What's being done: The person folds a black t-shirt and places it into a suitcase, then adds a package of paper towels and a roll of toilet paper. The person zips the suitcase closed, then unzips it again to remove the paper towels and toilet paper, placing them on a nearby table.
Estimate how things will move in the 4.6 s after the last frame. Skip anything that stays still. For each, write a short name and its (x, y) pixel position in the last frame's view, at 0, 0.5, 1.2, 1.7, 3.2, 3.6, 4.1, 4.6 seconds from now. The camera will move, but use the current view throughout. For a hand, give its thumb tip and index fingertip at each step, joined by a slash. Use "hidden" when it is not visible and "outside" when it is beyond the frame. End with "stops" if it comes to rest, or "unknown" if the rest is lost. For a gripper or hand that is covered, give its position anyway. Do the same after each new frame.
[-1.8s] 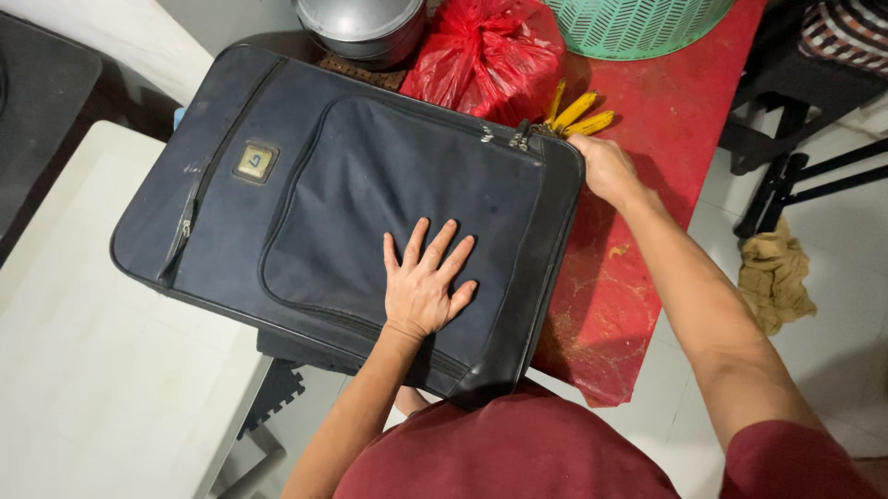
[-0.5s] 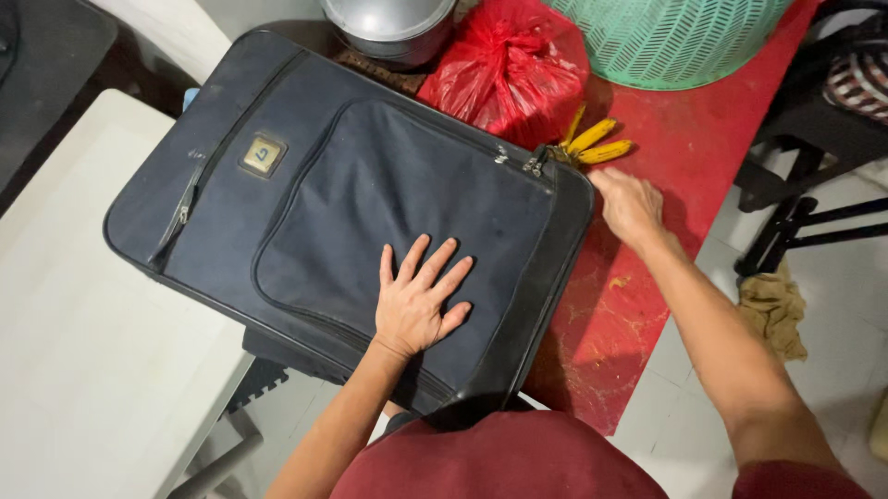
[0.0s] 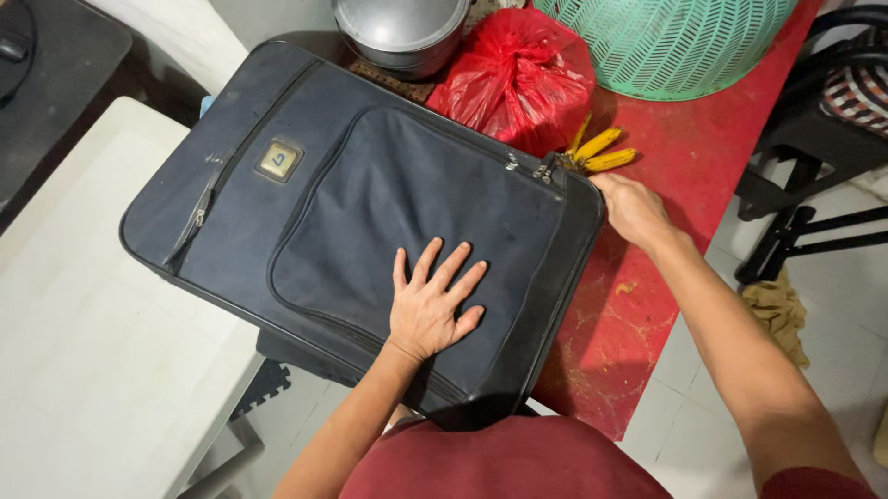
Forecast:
dark navy suitcase: (366, 234) (364, 232) (365, 239) (366, 237) (375, 203) (374, 198) (379, 198) (378, 210)
left hand: (484, 307)/(483, 263) (531, 291)/(531, 247) (526, 292)/(529, 251) (575, 196)/(583, 163) (581, 180)/(581, 167) (579, 182)/(586, 172) (578, 181)/(586, 172) (588, 219)/(585, 170)
right hand: (607, 191)/(593, 187) (619, 196)/(609, 197) (621, 203)/(616, 201) (606, 201)/(597, 191) (608, 212)/(601, 207) (609, 211)/(600, 208) (609, 210)/(598, 205) (582, 207)/(570, 195)

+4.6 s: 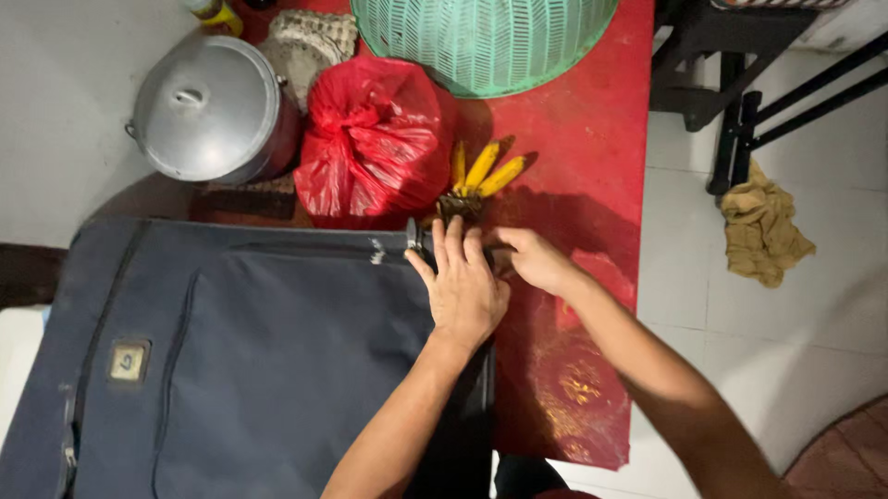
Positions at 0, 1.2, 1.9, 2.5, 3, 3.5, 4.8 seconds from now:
dark navy suitcase: (261, 363) (266, 377) (251, 389) (262, 402) (251, 408) (254, 406) (232, 403)
left hand: (495, 280)/(472, 230) (465, 321)/(462, 285) outside/(427, 464) outside outside outside outside
right hand: (494, 254)/(476, 246) (524, 299)/(521, 302) outside outside outside outside outside/(179, 476)

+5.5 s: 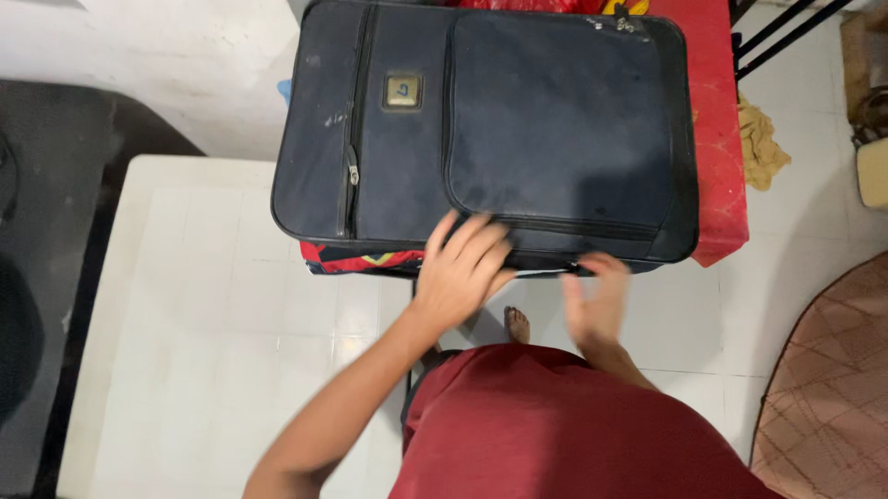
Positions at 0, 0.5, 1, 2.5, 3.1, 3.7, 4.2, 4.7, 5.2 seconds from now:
dark navy suitcase: (486, 136) (505, 127) (507, 124) (516, 148) (522, 154) (419, 164) (387, 157) (338, 156) (306, 173)
left hand: (515, 276)/(507, 243) (551, 275)/(596, 210) (553, 272)/(593, 207) (533, 261)/(528, 262) (530, 309)/(524, 283) (251, 281)/(244, 274) (298, 237)/(273, 236) (252, 205)/(246, 197) (246, 219)/(250, 216)
right hand: (563, 277)/(582, 260) (595, 275)/(592, 280) (601, 277)/(607, 290) (578, 278)/(574, 290) (577, 284)/(577, 288) (426, 229)/(421, 221) (196, 240)/(186, 221) (159, 224)/(180, 221) (181, 271)/(178, 265)

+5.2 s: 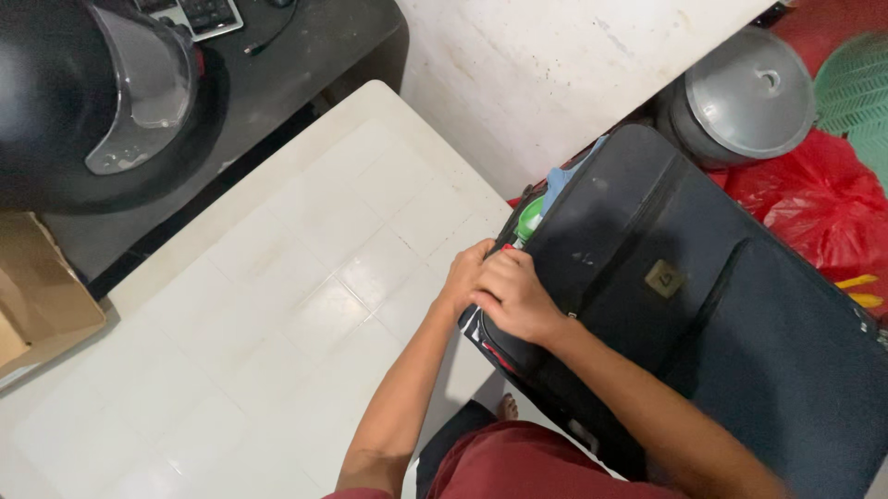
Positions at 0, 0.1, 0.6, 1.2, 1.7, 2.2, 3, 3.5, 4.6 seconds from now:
dark navy suitcase: (701, 347) (696, 344) (670, 321) (680, 336) (687, 344) (691, 334) (700, 312) (690, 310) (677, 294)
left hand: (504, 260)/(501, 255) (506, 240)/(500, 235) (559, 207)/(564, 202) (594, 138)/(584, 149) (589, 154)/(584, 147) (582, 152)/(571, 150) (580, 158)/(566, 161) (582, 157)/(565, 158) (543, 211)/(534, 201)
right hand: (471, 295)/(476, 290) (492, 260)/(493, 253) (556, 177)/(554, 162) (561, 184)/(563, 159) (607, 176)/(602, 169) (639, 191)/(624, 192) (617, 144)/(608, 151) (623, 151)/(631, 157) (548, 139)/(545, 138)

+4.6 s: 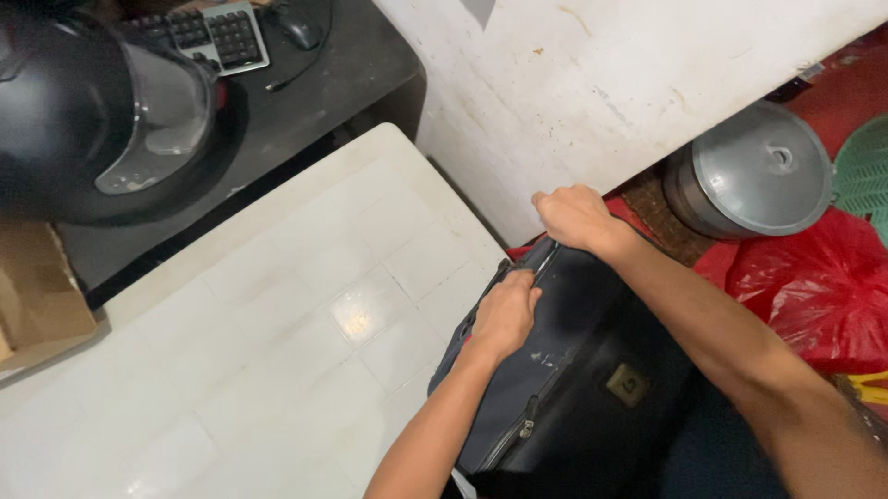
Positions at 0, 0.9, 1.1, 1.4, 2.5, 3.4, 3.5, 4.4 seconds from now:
left hand: (537, 288)/(530, 275) (572, 245)/(559, 231) (577, 252)/(561, 241) (562, 255)/(551, 245) (530, 299)/(513, 301) (521, 290)/(510, 297) (520, 293)/(511, 297) (473, 352)/(471, 355)
right hand: (552, 209)/(550, 207) (578, 211)/(588, 211) (568, 216)/(570, 215) (560, 211)/(567, 210) (548, 234)/(556, 234) (547, 240)/(548, 236) (533, 236)/(542, 237) (512, 266)/(524, 264)

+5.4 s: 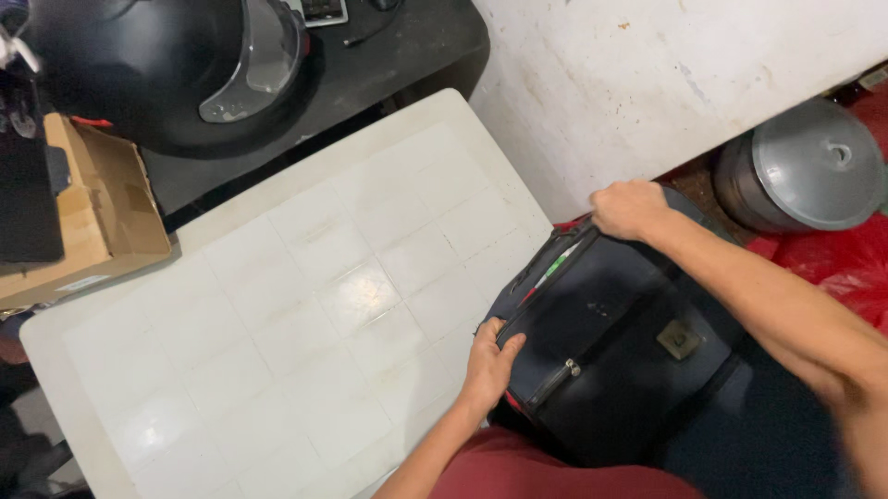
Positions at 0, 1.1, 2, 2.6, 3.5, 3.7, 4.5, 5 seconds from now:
dark navy suitcase: (715, 381) (729, 369) (714, 375) (720, 395) (747, 409) (744, 428) (749, 450) (735, 440)
left hand: (522, 337)/(512, 337) (550, 261)/(550, 252) (545, 272)/(544, 276) (525, 299)/(530, 290) (504, 385)/(505, 371) (512, 378)/(513, 373) (491, 361)/(486, 357) (491, 352)/(488, 348)
right hand: (600, 216)/(606, 212) (580, 218)/(590, 212) (582, 215)/(591, 214) (531, 284)/(534, 288) (499, 365)/(506, 359) (507, 367)/(505, 360) (527, 454)/(555, 416) outside

